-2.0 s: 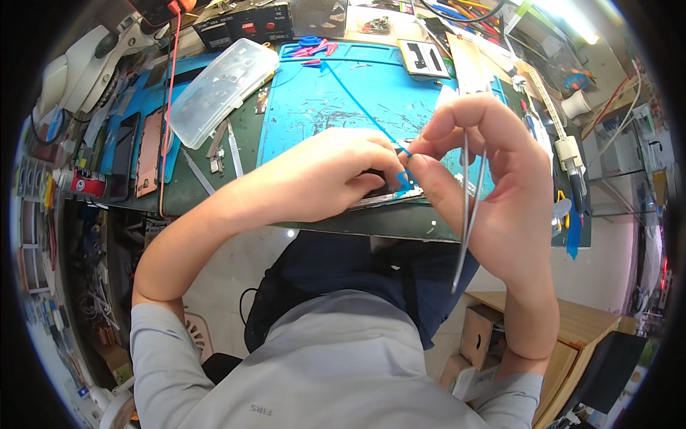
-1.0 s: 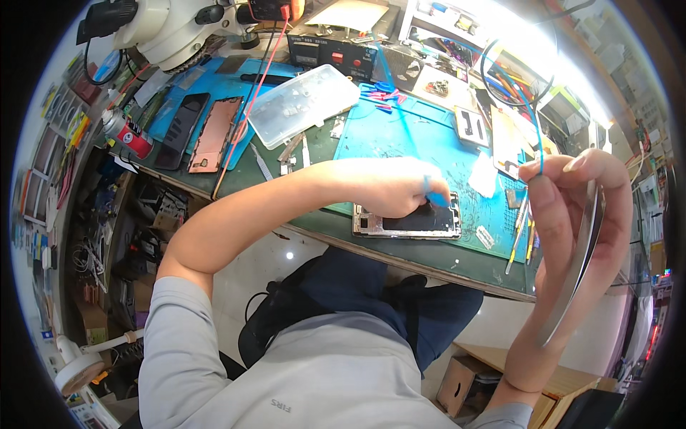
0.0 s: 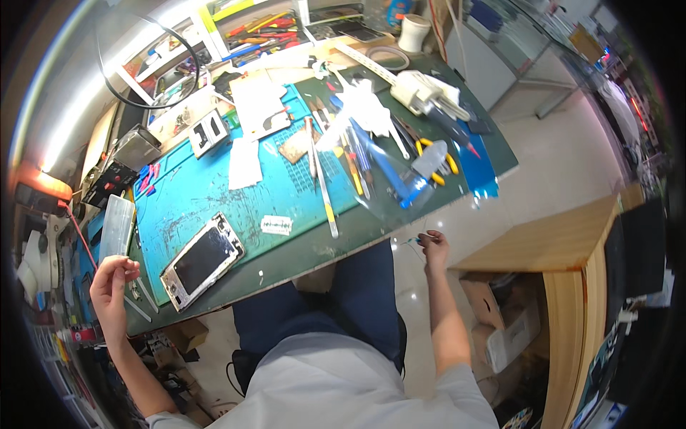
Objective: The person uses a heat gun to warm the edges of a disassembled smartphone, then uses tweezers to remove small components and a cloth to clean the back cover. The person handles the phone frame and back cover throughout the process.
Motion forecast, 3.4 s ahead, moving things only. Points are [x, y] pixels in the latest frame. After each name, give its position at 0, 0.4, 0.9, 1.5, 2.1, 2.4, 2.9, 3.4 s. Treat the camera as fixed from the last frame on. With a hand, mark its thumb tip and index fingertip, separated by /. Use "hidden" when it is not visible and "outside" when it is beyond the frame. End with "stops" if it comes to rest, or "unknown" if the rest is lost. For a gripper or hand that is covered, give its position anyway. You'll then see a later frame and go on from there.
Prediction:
metal tweezers: [426, 240] [446, 256] [484, 287] [418, 104] [469, 85] [387, 73] [530, 150] [497, 261]
clear plastic sheet: [388, 199] [388, 199] [388, 199] [397, 154] [416, 128] [360, 112] hidden hidden
left hand: [120, 266]/[127, 259] [119, 293]/[123, 283] [104, 292]/[88, 277] [113, 294]/[87, 285] [113, 284]/[91, 271] [114, 277]/[92, 261] [112, 279]/[91, 265] [111, 273]/[93, 257]
right hand: [426, 234]/[430, 231] [406, 210]/[405, 209] [479, 278]/[479, 261] [382, 137]/[391, 122] [422, 90]/[423, 93] [367, 94]/[384, 91] [505, 149]/[495, 145] [484, 254]/[481, 249]

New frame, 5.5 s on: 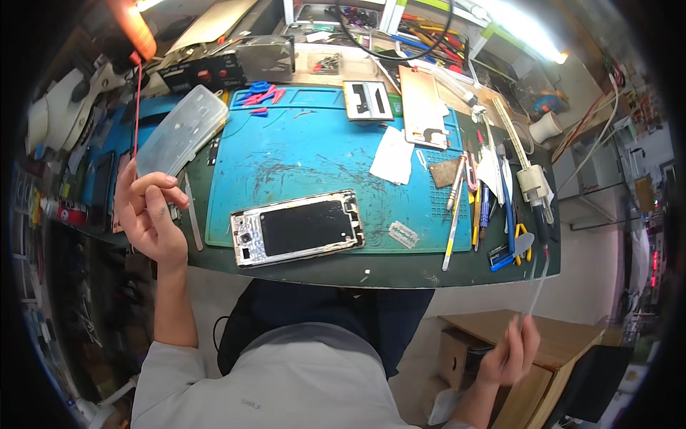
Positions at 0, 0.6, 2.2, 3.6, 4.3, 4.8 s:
metal tweezers: [532, 306] [493, 194] hidden hidden hidden hidden
phone screen with copper-colored back: [423, 107] [423, 107] [423, 107] [452, 89] [408, 280] [418, 287]
clear protective film with red tab: hidden hidden hidden hidden [395, 278] [404, 292]
left hand: [148, 193]/[136, 162] [138, 224]/[135, 193] [378, 322]/[415, 327] [335, 351]/[355, 330] [377, 287]/[393, 273] [368, 280]/[400, 275]
right hand: [510, 330]/[512, 323] [486, 221]/[492, 206] [366, 387]/[368, 377] [462, 116]/[471, 110] [473, 292]/[422, 279] [442, 295]/[441, 263]

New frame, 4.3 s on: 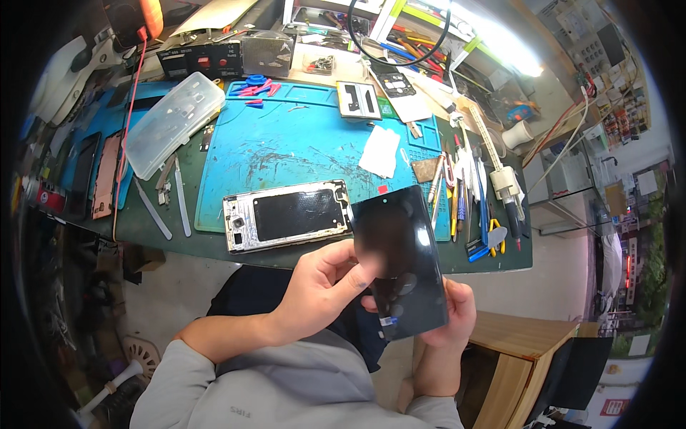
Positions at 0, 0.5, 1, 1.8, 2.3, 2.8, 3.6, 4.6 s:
phone screen with copper-colored back: [402, 263] [411, 267] [432, 279] [439, 238] [459, 258] [460, 256] [495, 280] [496, 271]
clear protective film with red tab: [388, 263] [398, 275] [412, 282] [419, 272] [423, 266] [382, 277] [413, 273] hidden
left hand: [375, 267]/[388, 256] [367, 260]/[393, 258] [402, 281]/[405, 261] [420, 260]/[425, 242] [415, 231]/[416, 229] [384, 206]/[392, 196] [461, 271]/[457, 139] [470, 232]/[489, 182]
right hand: [459, 277]/[411, 265] [433, 278]/[429, 250] [457, 322]/[430, 235] [405, 288]/[456, 213] [471, 267]/[446, 221] [475, 265]/[463, 227] [490, 308]/[488, 312] [492, 295]/[487, 302]

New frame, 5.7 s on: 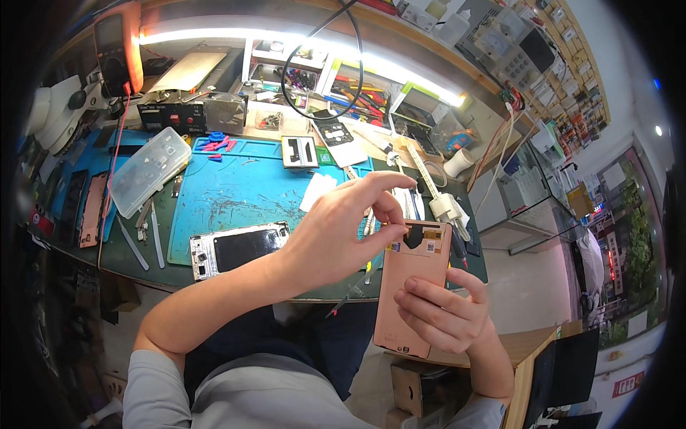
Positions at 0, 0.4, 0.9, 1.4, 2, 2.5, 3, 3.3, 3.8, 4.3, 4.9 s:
phone screen with copper-colored back: [413, 287] [409, 292] [404, 299] [401, 300] [400, 301] [400, 301] [400, 299] [401, 299] [398, 300] [392, 299] [390, 297]
clear protective film with red tab: [359, 281] [353, 287] [347, 294] [344, 295] [343, 298] [342, 298] [343, 297] [345, 295] [342, 298] [337, 301] [338, 303]
left hand: [398, 230]/[409, 184] [398, 232]/[408, 177] [393, 221]/[397, 167] [390, 215]/[393, 162] [391, 214]/[392, 162] [386, 212]/[390, 162] [383, 212]/[391, 169] [384, 229]/[403, 222] [396, 244]/[394, 234] [388, 237]/[386, 231] [388, 233]/[385, 226]
right hand: [417, 311]/[416, 315] [417, 313]/[415, 320] [413, 321]/[409, 324] [409, 321]/[405, 325] [408, 322]/[403, 326] [409, 323]/[402, 326] [410, 322]/[404, 325] [407, 319]/[403, 323] [406, 322]/[400, 322] [398, 321]/[393, 322] [396, 317]/[391, 319]

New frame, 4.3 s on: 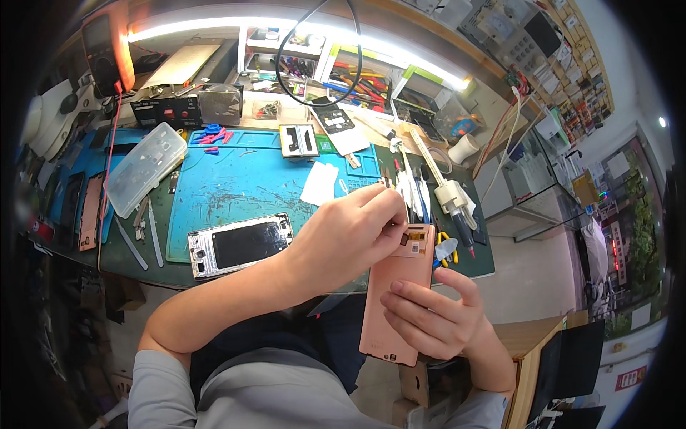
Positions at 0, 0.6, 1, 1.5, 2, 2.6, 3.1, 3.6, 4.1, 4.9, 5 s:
phone screen with copper-colored back: [398, 293] [396, 290] [395, 290] [418, 287] [413, 301] [411, 279] [409, 275] [421, 272] stops
clear protective film with red tab: [341, 296] [342, 297] [343, 298] [346, 309] [349, 322] [336, 308] [346, 294] [368, 286] [365, 288] [357, 298] [357, 298]
left hand: [393, 228]/[391, 221] [393, 224]/[389, 216] [396, 225]/[391, 214] [396, 236]/[395, 202] [404, 287]/[422, 244] [408, 279]/[413, 247] [384, 255]/[381, 229] [378, 265]/[389, 205] [377, 268]/[382, 196] [384, 264]/[375, 187] [384, 263]/[377, 186]
right hand: [405, 316]/[400, 316] [402, 312]/[398, 314] [402, 310]/[397, 312] [426, 312]/[419, 315] [416, 332]/[409, 332] [420, 268]/[423, 239] [406, 257]/[422, 231] [397, 277]/[421, 253] [394, 280]/[423, 256] [392, 273]/[419, 254] [393, 274]/[422, 253]

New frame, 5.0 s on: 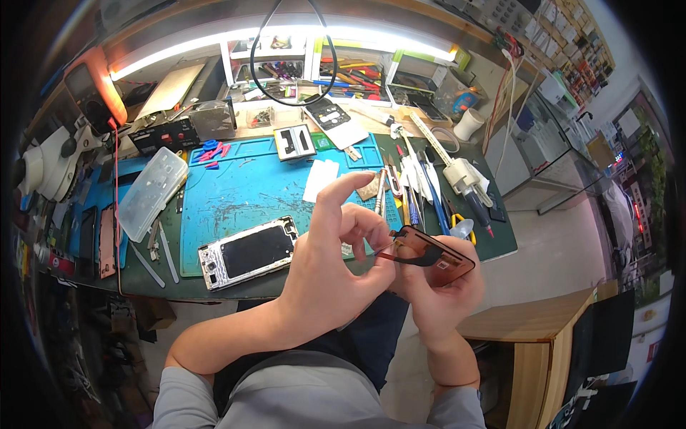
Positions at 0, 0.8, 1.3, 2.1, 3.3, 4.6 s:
phone screen with copper-colored back: [429, 261] [427, 262] [436, 258] [436, 260] [443, 269] [415, 246]
clear protective film with red tab: [362, 295] [364, 297] [375, 271] [375, 271] [377, 266] [370, 259]
left hand: [387, 256]/[366, 176] [386, 255]/[382, 178] [389, 253]/[386, 170] [389, 252]/[383, 169] [389, 260]/[371, 170] [390, 219]/[374, 143]
right hand: [400, 265]/[428, 241] [405, 260]/[435, 229] [407, 262]/[435, 231] [408, 259]/[431, 234] [414, 268]/[443, 217] [415, 219]/[421, 194]

